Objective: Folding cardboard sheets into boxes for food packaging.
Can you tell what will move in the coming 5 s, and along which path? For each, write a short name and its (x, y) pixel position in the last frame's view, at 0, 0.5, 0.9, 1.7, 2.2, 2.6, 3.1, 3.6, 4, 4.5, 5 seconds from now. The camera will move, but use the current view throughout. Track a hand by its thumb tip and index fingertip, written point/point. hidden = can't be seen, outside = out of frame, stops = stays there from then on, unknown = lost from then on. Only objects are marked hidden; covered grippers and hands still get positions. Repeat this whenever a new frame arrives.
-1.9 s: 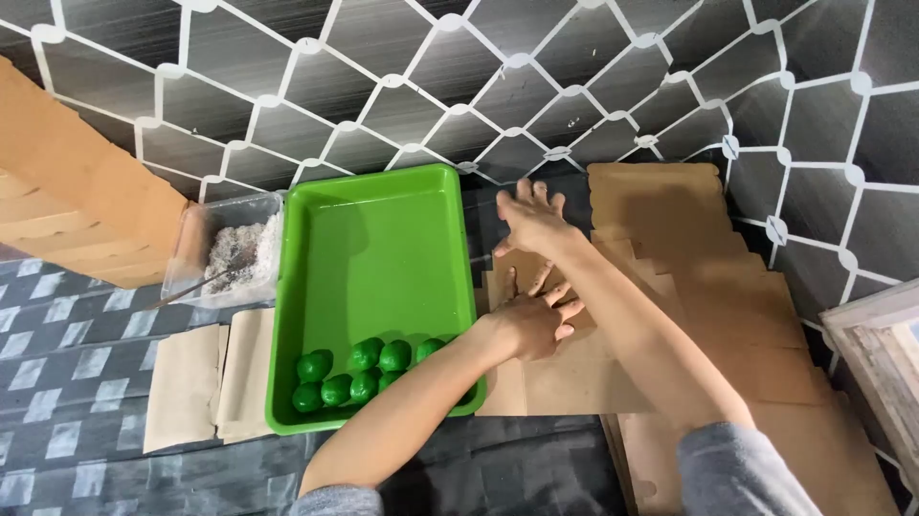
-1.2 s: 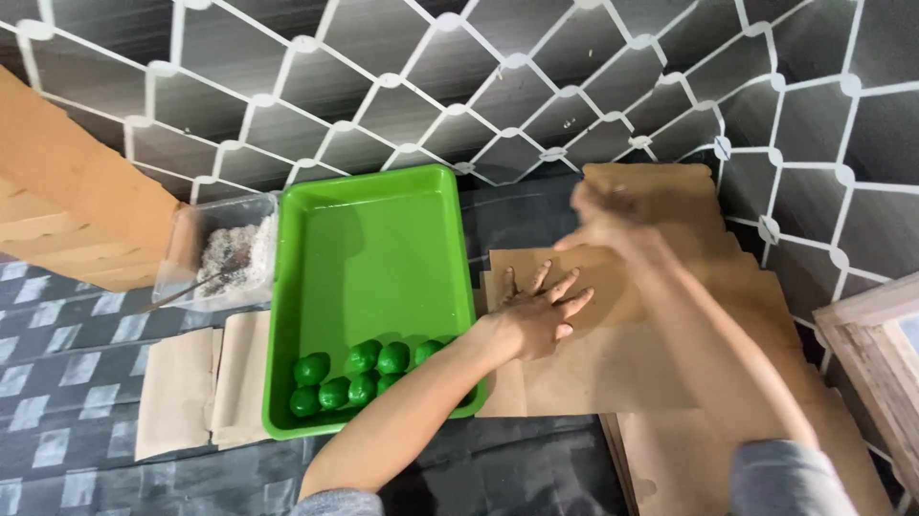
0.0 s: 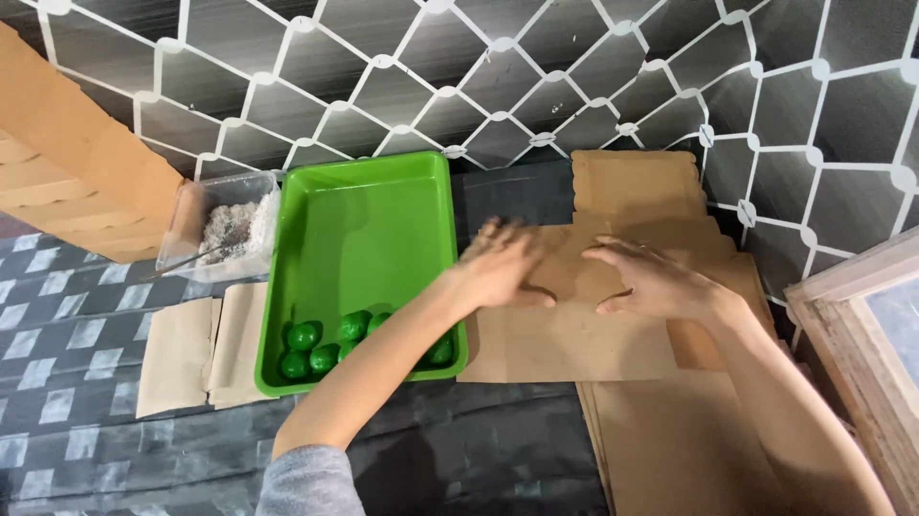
left hand: (558, 310)/(552, 249) (521, 286)/(524, 250) (503, 194)/(507, 193) (554, 285)/(550, 244) (551, 288)/(562, 244) (552, 289)/(553, 226) (557, 287)/(563, 235) (553, 287)/(562, 240) (553, 286)/(555, 245) (548, 298)/(562, 248) (564, 279)/(571, 212)
right hand: (599, 316)/(589, 251) (605, 269)/(593, 253) (592, 212)/(607, 158) (591, 231)/(585, 212) (590, 232)/(582, 216) (571, 246)/(564, 212) (566, 238)/(563, 229) (561, 222)/(575, 197) (551, 200)/(579, 171) (555, 192)/(563, 174) (558, 178)/(562, 157)

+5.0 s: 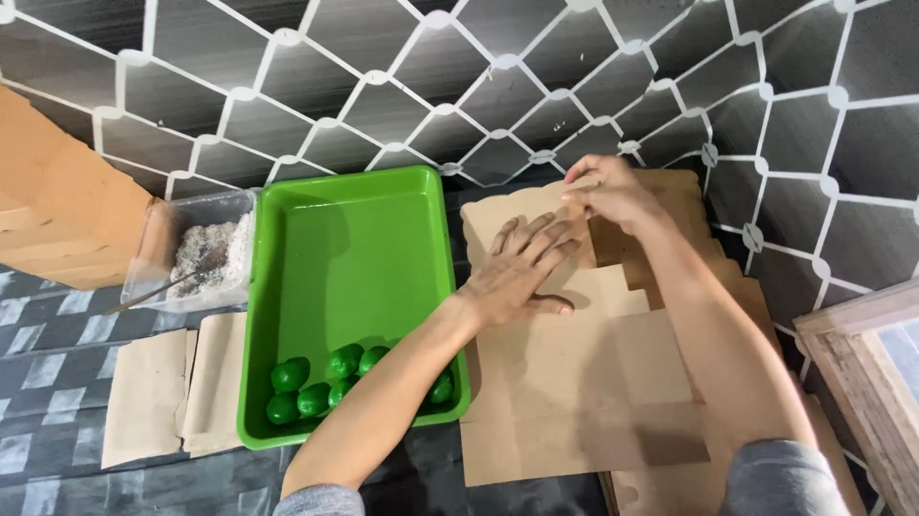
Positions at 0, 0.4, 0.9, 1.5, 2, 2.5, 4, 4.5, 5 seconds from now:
flat brown cardboard box blank: (563, 341) (581, 362) stops
left hand: (572, 315)/(579, 243) (582, 342)/(606, 270) (605, 361)/(617, 293) (603, 361)/(612, 296) (603, 363)/(618, 288) (600, 359)/(611, 288) stops
right hand: (561, 202)/(565, 180) (602, 235)/(601, 221) (619, 283)/(645, 248) (608, 240)/(633, 231) (620, 268)/(638, 256) (612, 243)/(632, 244) (609, 256)/(641, 258) (616, 259)/(641, 264) (601, 238)/(633, 227)

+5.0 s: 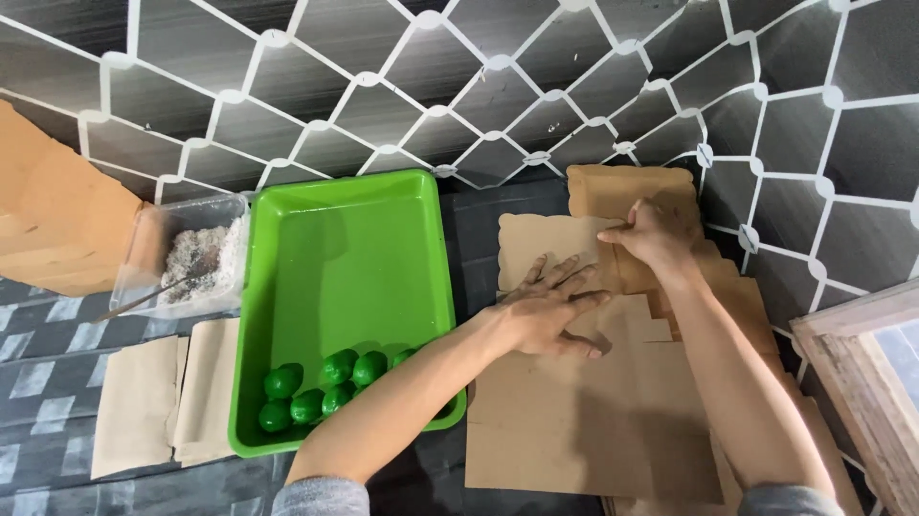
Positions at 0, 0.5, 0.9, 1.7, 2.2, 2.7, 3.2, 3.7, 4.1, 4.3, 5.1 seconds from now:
left hand: (599, 356)/(605, 297) (603, 360)/(612, 302) (602, 355)/(607, 300) (598, 345)/(607, 303) (528, 266)/(532, 251) (520, 261)/(490, 261) (519, 261)/(505, 249) (522, 252)/(521, 242) (522, 261)/(526, 240) (517, 264)/(518, 238) (520, 257)/(530, 254)
right hand: (597, 240)/(629, 228) (618, 294)/(643, 282) (600, 244)/(628, 229) (600, 255)/(630, 240) (611, 246)/(620, 237) (591, 248)/(599, 248) (546, 278)/(550, 274) (532, 294)/(539, 290) (538, 296)/(539, 289) (541, 299)/(522, 292) (540, 298)/(534, 263)

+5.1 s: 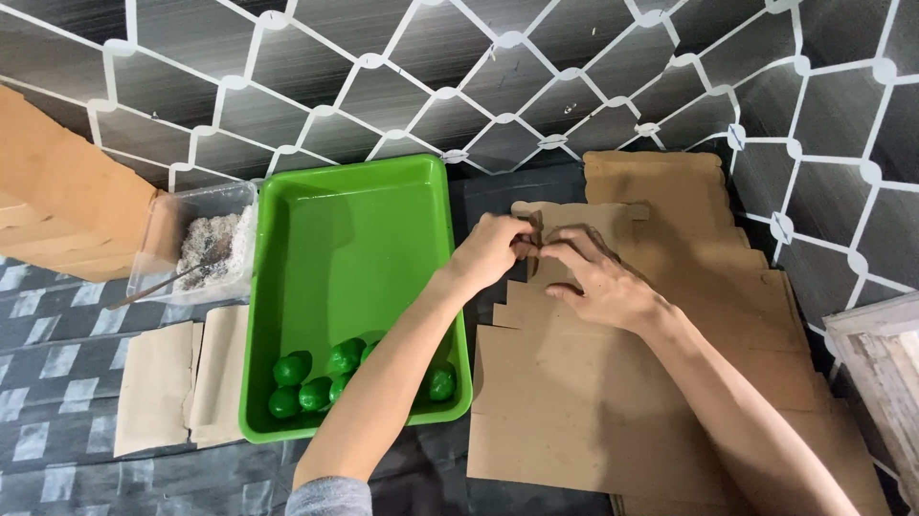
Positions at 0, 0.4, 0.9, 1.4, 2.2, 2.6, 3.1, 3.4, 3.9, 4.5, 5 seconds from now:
left hand: (530, 248)/(541, 244) (517, 254)/(532, 243) (523, 268)/(525, 243) (537, 317)/(527, 225) (540, 321)/(517, 207) (540, 322)/(527, 209) (531, 322)/(524, 202) (536, 321)/(523, 204) (538, 323)/(524, 202) (526, 317)/(526, 204) (541, 325)/(524, 203)
right hand: (550, 291)/(544, 255) (545, 292)/(537, 276) (545, 303)/(540, 273) (535, 279)/(525, 272) (544, 224)/(547, 219) (540, 283)/(546, 278) (549, 227)/(545, 221) (544, 253)/(537, 256) (549, 231)/(546, 222) (540, 285)/(544, 282) (552, 229)/(547, 218)

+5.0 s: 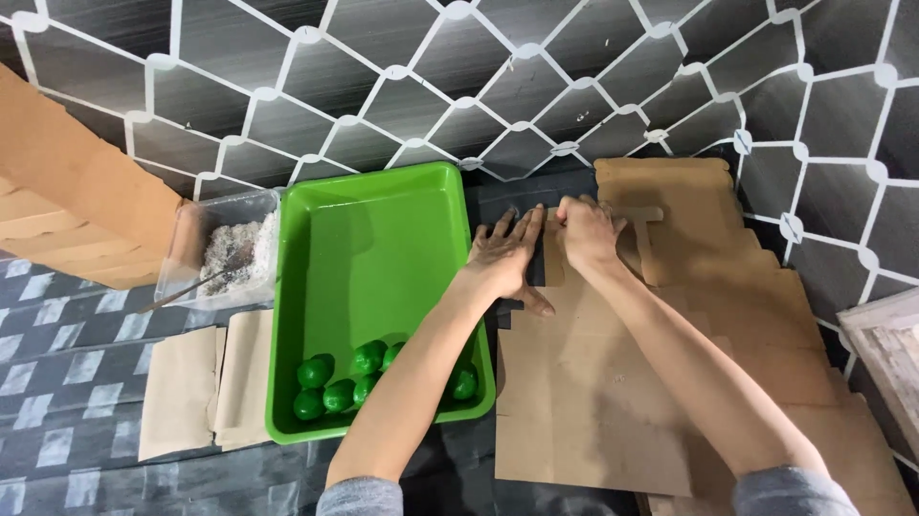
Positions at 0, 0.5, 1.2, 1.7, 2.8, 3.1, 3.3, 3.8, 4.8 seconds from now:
right hand: (564, 233)/(558, 222) (559, 273)/(551, 273) (563, 269)/(557, 264) (556, 225)/(556, 225) (560, 221)/(553, 214) (563, 252)/(554, 251) (551, 285)/(557, 283) (562, 225)/(557, 221) (565, 241)/(561, 235)

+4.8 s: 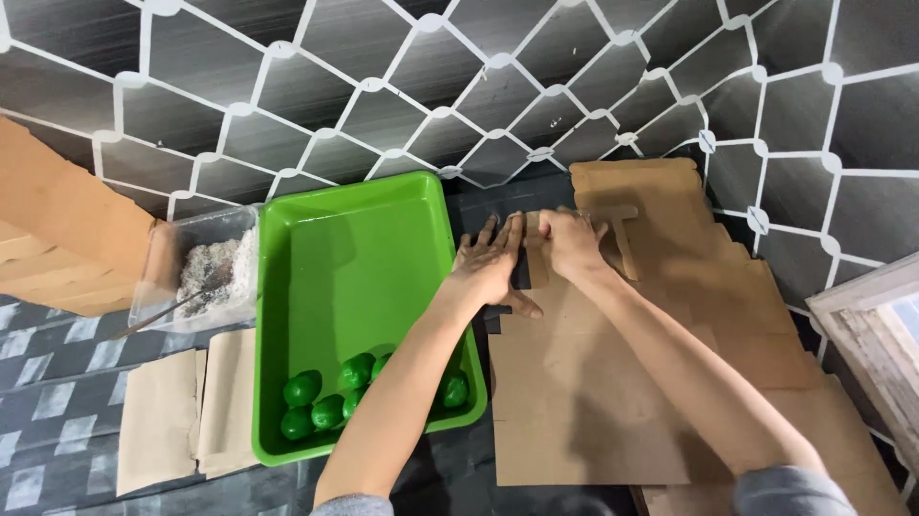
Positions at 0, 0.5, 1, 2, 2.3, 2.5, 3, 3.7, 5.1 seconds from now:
left hand: (545, 322)/(518, 216) (547, 323)/(516, 216) (545, 323)/(520, 219) (558, 280)/(521, 248) (518, 272)/(525, 235) (515, 271)/(533, 232) (546, 283)/(548, 240) (576, 310)/(569, 260) (588, 305)/(559, 266)
right hand: (546, 244)/(542, 239) (543, 228)/(542, 227) (599, 212)/(598, 204) (605, 244)/(611, 207) (601, 255)/(585, 228) (596, 250)/(593, 209) (596, 245)/(591, 213) (595, 246)/(588, 208) (562, 274)/(564, 238)

